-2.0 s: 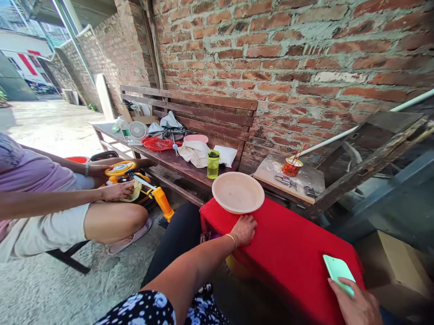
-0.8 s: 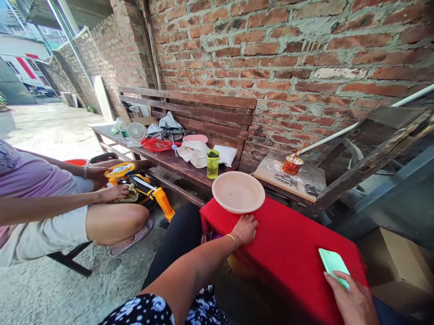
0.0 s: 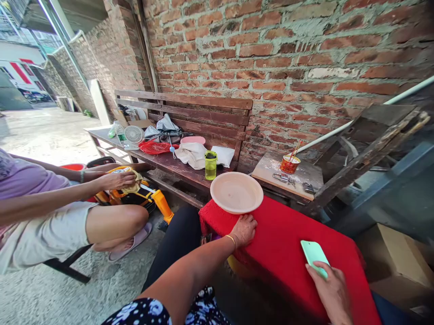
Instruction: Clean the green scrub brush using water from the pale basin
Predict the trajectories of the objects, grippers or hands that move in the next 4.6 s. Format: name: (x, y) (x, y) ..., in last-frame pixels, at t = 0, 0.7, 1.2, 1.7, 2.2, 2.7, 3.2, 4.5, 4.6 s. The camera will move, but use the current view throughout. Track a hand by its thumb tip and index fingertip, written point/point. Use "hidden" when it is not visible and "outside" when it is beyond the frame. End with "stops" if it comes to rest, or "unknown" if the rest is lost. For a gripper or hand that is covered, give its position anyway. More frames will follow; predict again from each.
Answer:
green scrub brush: (315, 257) (309, 254) (310, 254) (308, 255) (309, 255) (309, 254) (308, 255) (301, 251) (300, 250)
right hand: (310, 262)/(314, 265) (303, 258)/(306, 260) stops

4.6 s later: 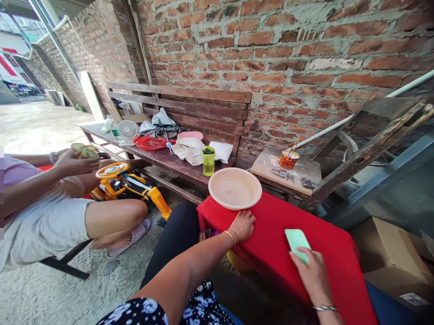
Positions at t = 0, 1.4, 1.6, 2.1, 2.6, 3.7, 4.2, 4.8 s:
green scrub brush: (298, 245) (336, 252) (280, 216) (354, 256) (280, 215) (346, 236) (289, 218) (324, 251)
right hand: (295, 250)/(298, 250) (326, 252)/(333, 258) (274, 220)/(277, 220) (337, 246)/(342, 254) (278, 221)/(281, 221) (334, 234)/(345, 241) (284, 222)/(287, 222) (316, 257)/(320, 258)

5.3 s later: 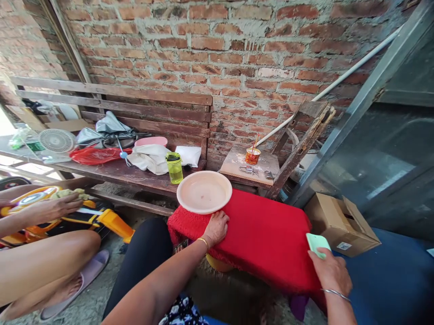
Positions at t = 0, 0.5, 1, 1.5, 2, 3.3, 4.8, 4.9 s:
green scrub brush: (319, 246) (293, 243) (292, 253) (274, 242) (277, 240) (285, 257) (263, 235) (272, 236)
right hand: (311, 248)/(315, 250) (292, 254)/(293, 250) (292, 265)/(292, 259) (273, 251)/(275, 247) (274, 247)/(277, 244) (286, 267)/(288, 264) (260, 243)/(262, 240) (266, 242)/(269, 241)

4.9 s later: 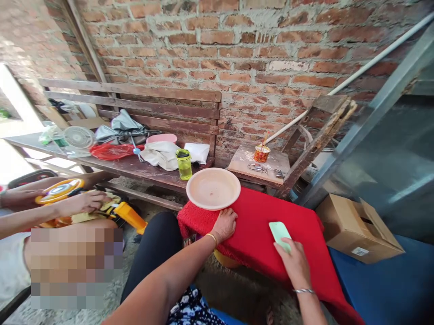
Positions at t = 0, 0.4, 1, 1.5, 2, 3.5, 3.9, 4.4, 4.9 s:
right hand: (274, 241)/(277, 240) (277, 241)/(283, 239) stops

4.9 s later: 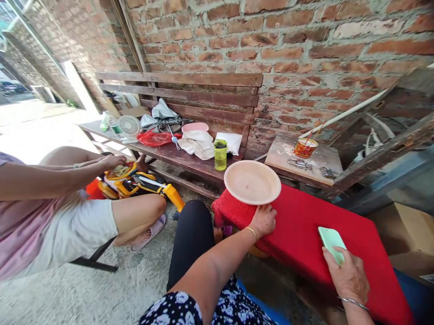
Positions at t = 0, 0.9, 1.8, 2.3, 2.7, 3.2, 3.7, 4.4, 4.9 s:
green scrub brush: (332, 244) (330, 245) (305, 260) (281, 222) (272, 210) (290, 205) (306, 228) (262, 221) (302, 261)
left hand: (275, 219)/(274, 217) (272, 219)/(273, 217) (299, 271)/(308, 252) (284, 235)/(280, 219) (276, 219)/(272, 205) (298, 213)/(290, 203) (310, 240)/(305, 223) (264, 232)/(261, 216) (300, 276)/(298, 249)
right hand: (325, 249)/(331, 248) (323, 249)/(330, 248) (302, 268)/(305, 264) (355, 267)/(353, 263) unknown

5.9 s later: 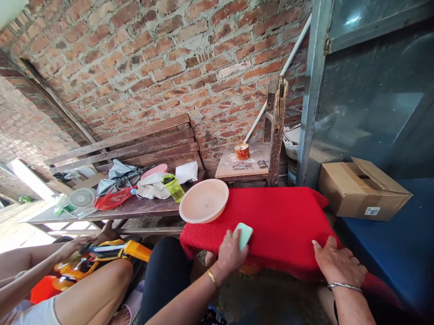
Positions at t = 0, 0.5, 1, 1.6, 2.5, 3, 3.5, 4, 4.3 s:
green scrub brush: (241, 237) (273, 285) (249, 273) (266, 231) (319, 228) (336, 236) (266, 224) (360, 239) (278, 232)
left hand: (246, 248)/(240, 232) (273, 313)/(273, 284) (248, 289)/(252, 271) (237, 227)/(239, 220) stops
right hand: (318, 240)/(331, 245) (321, 240)/(334, 244) (241, 270)/(241, 249) (261, 239)/(263, 227) (308, 234)/(319, 227) (323, 238)/(334, 235) (269, 234)/(269, 225) (346, 236)/(360, 241) (277, 243)/(280, 234)

